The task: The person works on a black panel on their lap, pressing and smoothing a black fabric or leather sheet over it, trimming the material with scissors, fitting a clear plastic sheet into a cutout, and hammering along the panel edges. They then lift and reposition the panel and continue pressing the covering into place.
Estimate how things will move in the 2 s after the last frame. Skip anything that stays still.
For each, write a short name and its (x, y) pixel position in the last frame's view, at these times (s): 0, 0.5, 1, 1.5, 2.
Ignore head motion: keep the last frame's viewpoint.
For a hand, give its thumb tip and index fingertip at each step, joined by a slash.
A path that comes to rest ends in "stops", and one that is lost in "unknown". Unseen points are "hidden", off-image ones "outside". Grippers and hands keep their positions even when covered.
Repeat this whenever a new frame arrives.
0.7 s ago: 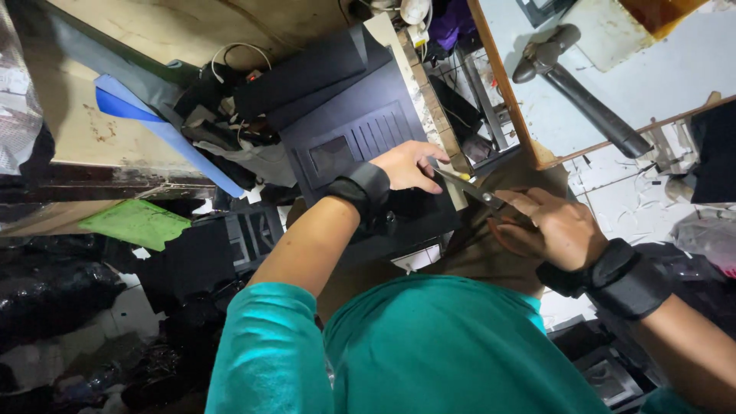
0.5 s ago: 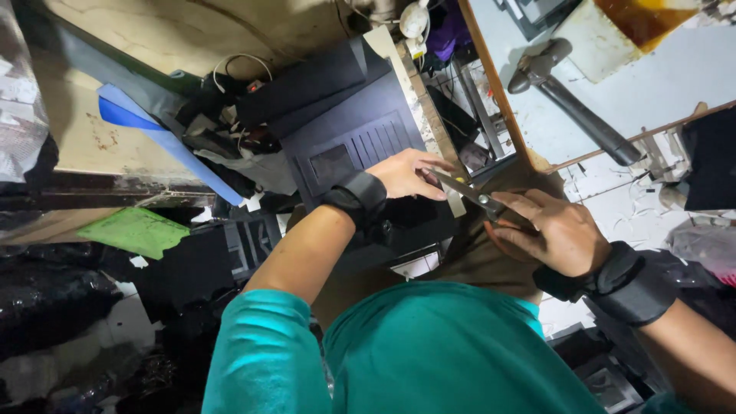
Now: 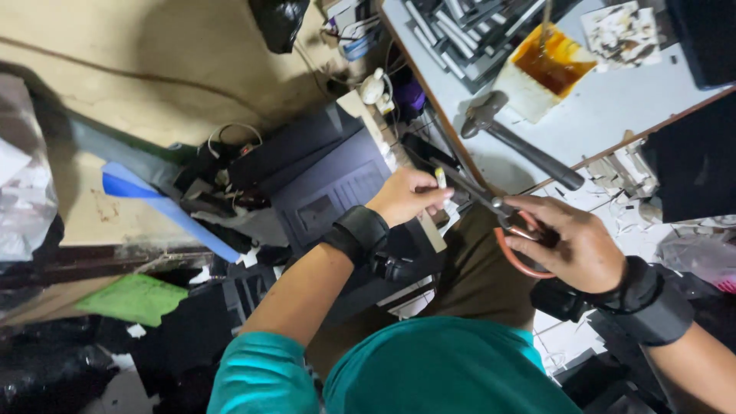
orange-handled scissors: (501, 210) (563, 192) (545, 195) (520, 209) (472, 238)
small white and yellow stick: (440, 178) (446, 77) (438, 80) (444, 93) (444, 93)
left hand: (452, 192)/(444, 203) (465, 83)/(460, 100) (457, 79)/(456, 94) (424, 108)/(412, 128) (406, 218)/(406, 207)
right hand: (512, 246)/(509, 201) (570, 222)/(576, 179) (551, 224)/(553, 185) (529, 240)/(530, 202) (483, 262)/(474, 229)

